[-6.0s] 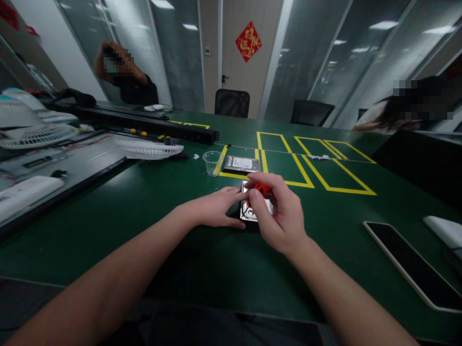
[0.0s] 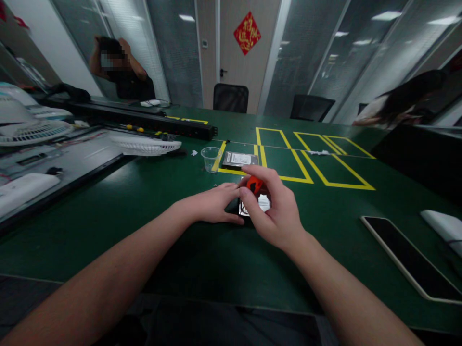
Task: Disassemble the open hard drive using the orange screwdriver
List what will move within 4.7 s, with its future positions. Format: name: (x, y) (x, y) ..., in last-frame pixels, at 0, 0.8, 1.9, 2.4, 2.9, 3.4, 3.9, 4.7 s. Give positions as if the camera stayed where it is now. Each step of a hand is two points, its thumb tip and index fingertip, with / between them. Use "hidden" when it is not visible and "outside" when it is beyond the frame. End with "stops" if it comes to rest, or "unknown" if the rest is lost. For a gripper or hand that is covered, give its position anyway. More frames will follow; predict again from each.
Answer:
right hand: (242, 191)/(235, 171) (241, 192)/(236, 171) (246, 191)/(237, 170) (252, 188)/(238, 160) (243, 188)/(240, 172) (259, 184)/(239, 160) (244, 187)/(242, 175) (249, 186)/(247, 167)

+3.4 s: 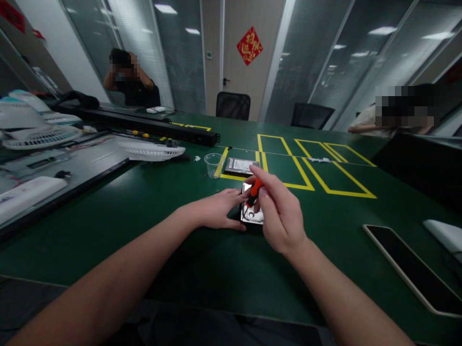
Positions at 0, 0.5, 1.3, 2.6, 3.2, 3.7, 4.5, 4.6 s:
right hand: (261, 191)/(243, 168) (246, 194)/(245, 182) (252, 193)/(250, 174) (256, 192)/(244, 171) (259, 192)/(244, 172) (246, 193)/(246, 184) (259, 192)/(248, 172) (263, 191)/(248, 170)

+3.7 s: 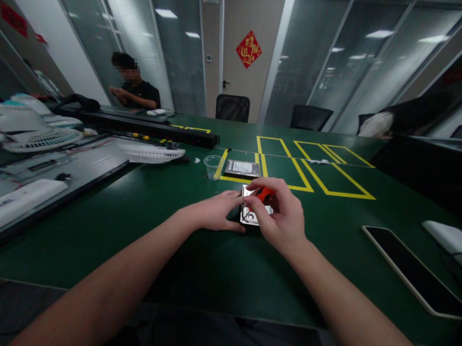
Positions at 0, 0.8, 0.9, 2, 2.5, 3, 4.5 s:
right hand: (245, 195)/(246, 186) (259, 194)/(247, 174) (262, 193)/(247, 173) (248, 194)/(252, 187) (262, 193)/(247, 170) (260, 192)/(247, 175) (264, 191)/(248, 169)

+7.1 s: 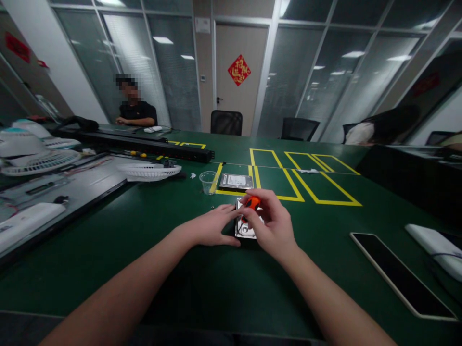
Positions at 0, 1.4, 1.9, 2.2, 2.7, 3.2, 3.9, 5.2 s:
right hand: (242, 208)/(244, 195) (244, 205)/(241, 192) (243, 205)/(244, 197) (252, 203)/(239, 190) (241, 207)/(245, 196) (248, 204)/(241, 195) stops

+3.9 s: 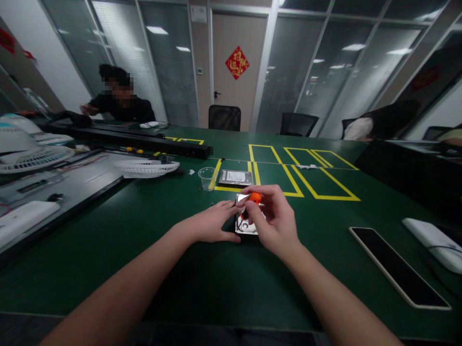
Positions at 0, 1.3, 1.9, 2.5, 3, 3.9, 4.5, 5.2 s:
right hand: (244, 202)/(244, 193) (245, 201)/(245, 191) (246, 200)/(244, 190) (243, 201)/(244, 192) (245, 200)/(245, 192) (253, 199)/(241, 188) stops

